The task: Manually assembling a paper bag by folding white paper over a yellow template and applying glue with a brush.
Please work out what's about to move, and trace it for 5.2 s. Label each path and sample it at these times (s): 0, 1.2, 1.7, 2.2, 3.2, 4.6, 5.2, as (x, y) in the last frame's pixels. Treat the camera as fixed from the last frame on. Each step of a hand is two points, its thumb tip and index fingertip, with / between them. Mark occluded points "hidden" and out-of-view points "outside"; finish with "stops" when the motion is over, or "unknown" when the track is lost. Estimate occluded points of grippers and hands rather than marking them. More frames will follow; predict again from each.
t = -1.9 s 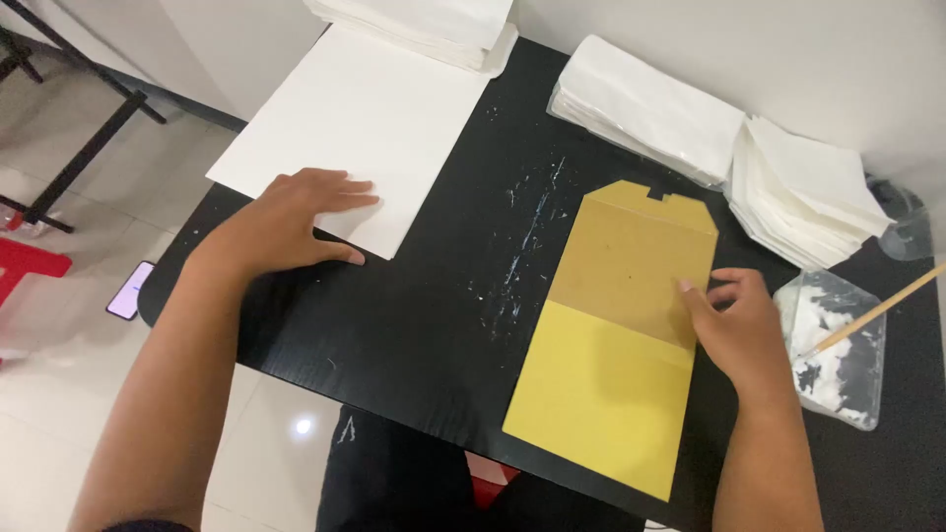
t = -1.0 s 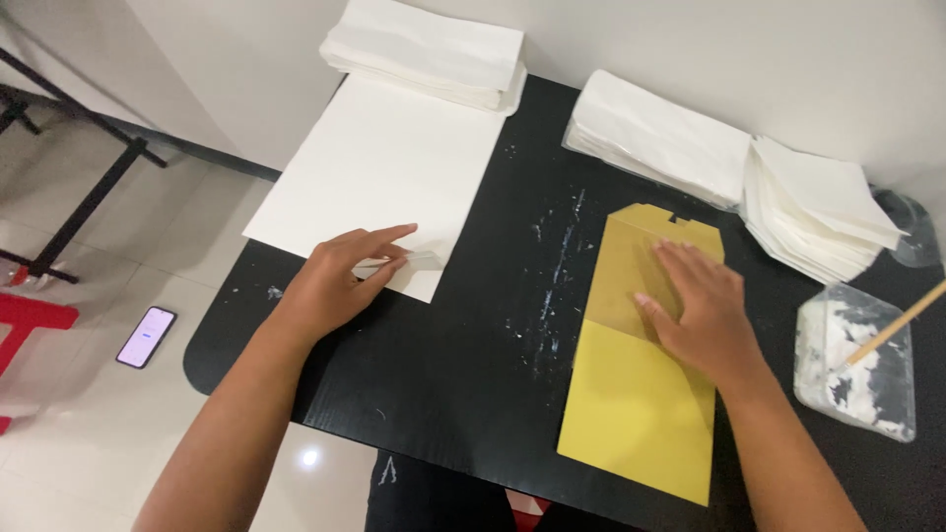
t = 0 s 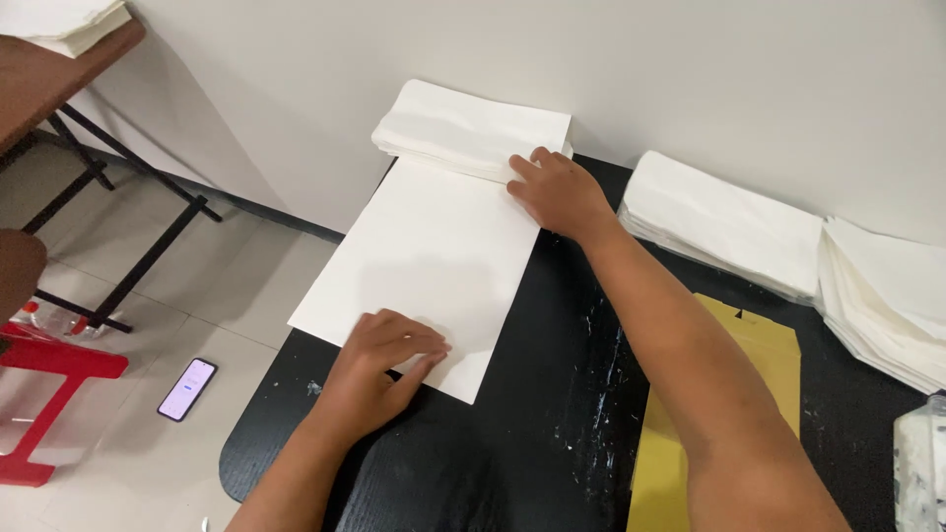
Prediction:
yellow cardboard template: (668, 436) (668, 436) (668, 436) (668, 436) (668, 436) (627, 431) (468, 406)
white paper sheet: (429, 266) (381, 341) (571, 497) (764, 477) (717, 365) (775, 361) (698, 387)
left hand: (439, 359)/(448, 354) (191, 488)/(165, 481) outside outside (614, 306)/(590, 241) (598, 264)/(589, 256) (512, 243)/(511, 228)

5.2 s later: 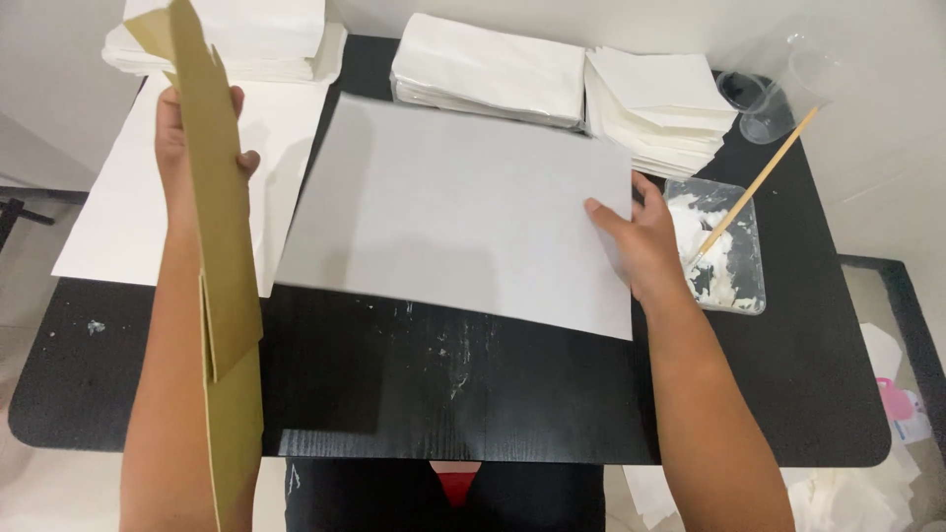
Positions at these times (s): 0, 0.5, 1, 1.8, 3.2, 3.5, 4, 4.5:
yellow cardboard template: (225, 281) (253, 269) (352, 289) (461, 303) (473, 300) stops
white paper sheet: (461, 214) (464, 254) (462, 225) (460, 148) stops
left hand: (215, 110)/(198, 91) (210, 93)/(222, 96) (306, 109)/(315, 103) (428, 164)/(429, 170) (442, 171)/(445, 179) stops
right hand: (591, 200)/(627, 174) (560, 226)/(578, 180) (552, 215)/(565, 181) (557, 207)/(577, 181) stops

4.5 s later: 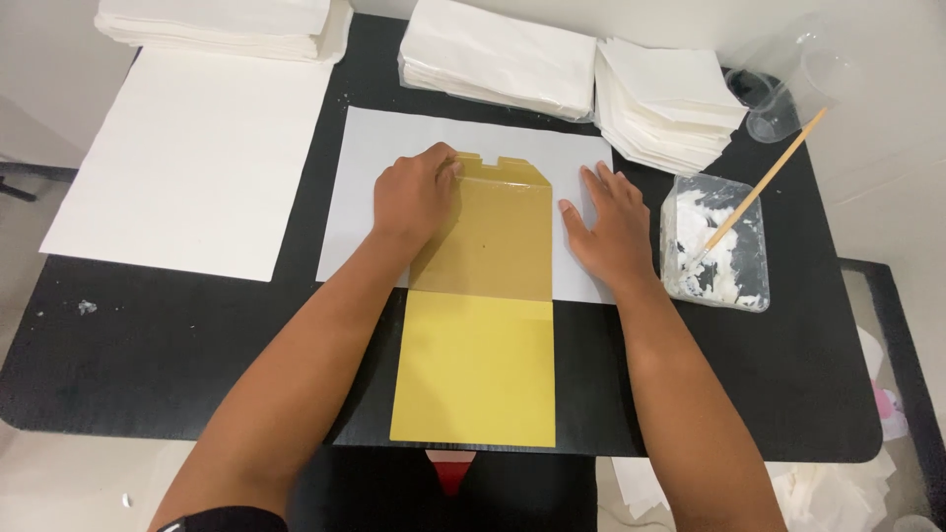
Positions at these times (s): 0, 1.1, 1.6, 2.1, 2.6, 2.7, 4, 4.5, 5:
white paper sheet: (471, 137) (471, 137) (471, 137) (471, 137) (471, 137) (471, 137) (445, 137) (427, 139) (429, 143)
left hand: (450, 167)/(452, 167) (458, 171)/(451, 148) (511, 229)/(492, 175) (510, 231)/(493, 176) (510, 233)/(493, 176) (510, 232)/(494, 176) (496, 229)/(490, 179) (491, 217)/(489, 175) (502, 234)/(495, 186)
right hand: (564, 202)/(585, 173) (546, 209)/(584, 172) (546, 209)/(584, 173) (549, 209)/(584, 174) (565, 204)/(592, 170) (569, 204)/(595, 172) (589, 212)/(603, 159) (503, 212)/(496, 158) (517, 210)/(511, 188)

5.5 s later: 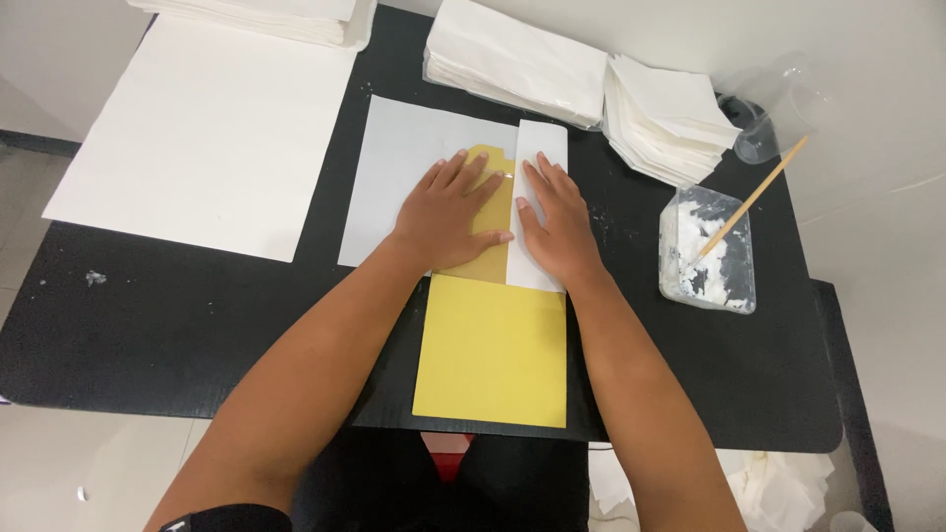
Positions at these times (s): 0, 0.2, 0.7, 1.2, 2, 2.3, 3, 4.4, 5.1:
left hand: (513, 236)/(501, 179) (512, 236)/(500, 180) (519, 251)/(513, 196) (515, 255)/(510, 199) (572, 232)/(564, 189) (585, 195)/(568, 152) (580, 177)/(566, 147) (522, 276)/(534, 240) (506, 274)/(506, 250)
right hand: (523, 197)/(525, 165) (515, 200)/(522, 169) (524, 194)/(522, 167) (540, 290)/(556, 241) (546, 316)/(553, 271) (547, 315)/(553, 271) (548, 316)/(553, 270) (550, 316)/(555, 270) (513, 186)/(516, 155)

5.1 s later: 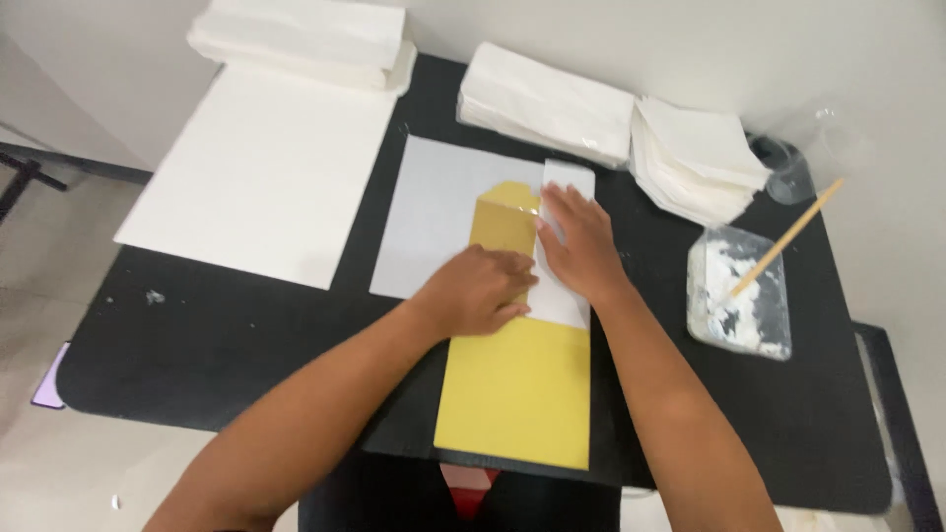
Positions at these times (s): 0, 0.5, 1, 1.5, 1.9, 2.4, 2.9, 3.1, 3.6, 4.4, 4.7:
white paper sheet: (470, 192) (470, 192) (475, 189) (473, 212) (475, 206) (543, 249) (547, 256) (548, 257) (542, 202) (555, 230) (545, 225)
left hand: (530, 308)/(531, 284) (469, 222)/(451, 183) (464, 225)/(442, 169) (439, 200)/(430, 194) (443, 165)/(443, 193) (524, 193)/(516, 210) (529, 193)/(521, 210) (533, 194)/(524, 212) (547, 225)/(536, 239) (546, 286)/(541, 238) (549, 283)/(541, 234)

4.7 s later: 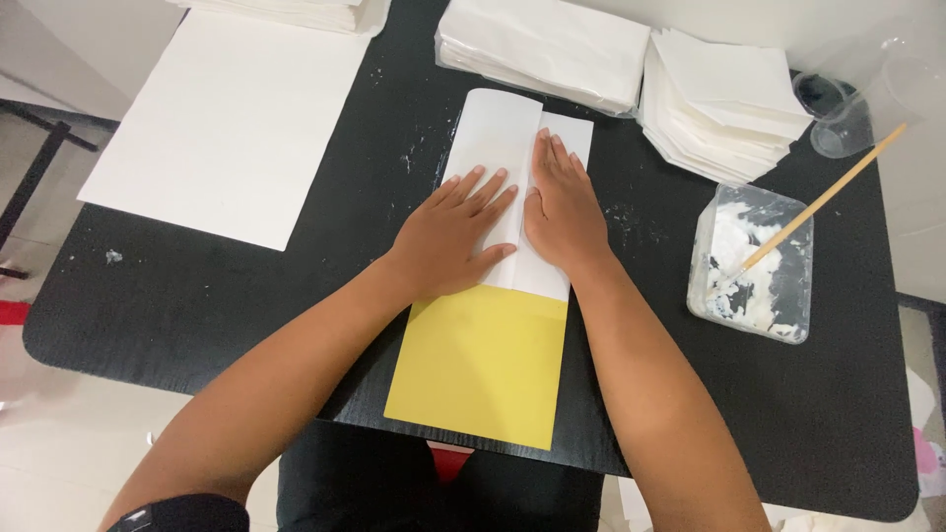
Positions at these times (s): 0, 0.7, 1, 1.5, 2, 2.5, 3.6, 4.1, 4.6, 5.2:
yellow cardboard template: (489, 304) (489, 304) (489, 304) (489, 304) (489, 304) (489, 304) (489, 304) (489, 304) (491, 305) (572, 334)
white paper sheet: (514, 186) (514, 186) (514, 186) (514, 186) (514, 186) (514, 186) (514, 186) (514, 186) (488, 202) (582, 229)
left hand: (518, 248)/(516, 193) (517, 250)/(516, 192) (516, 250)/(515, 193) (517, 250)/(517, 194) (516, 252)/(516, 195) (507, 251)/(496, 198) (513, 251)/(508, 201) (514, 247)/(492, 205) (493, 240)/(497, 202) (570, 280)/(571, 234)
right hand: (534, 189)/(536, 140) (542, 187)/(546, 146) (541, 188)/(540, 145) (540, 188)/(540, 146) (538, 187)/(544, 140) (441, 167)/(446, 141) (443, 123)/(459, 102) (546, 294)/(573, 291) (475, 434)/(557, 350) (579, 446)/(668, 383)

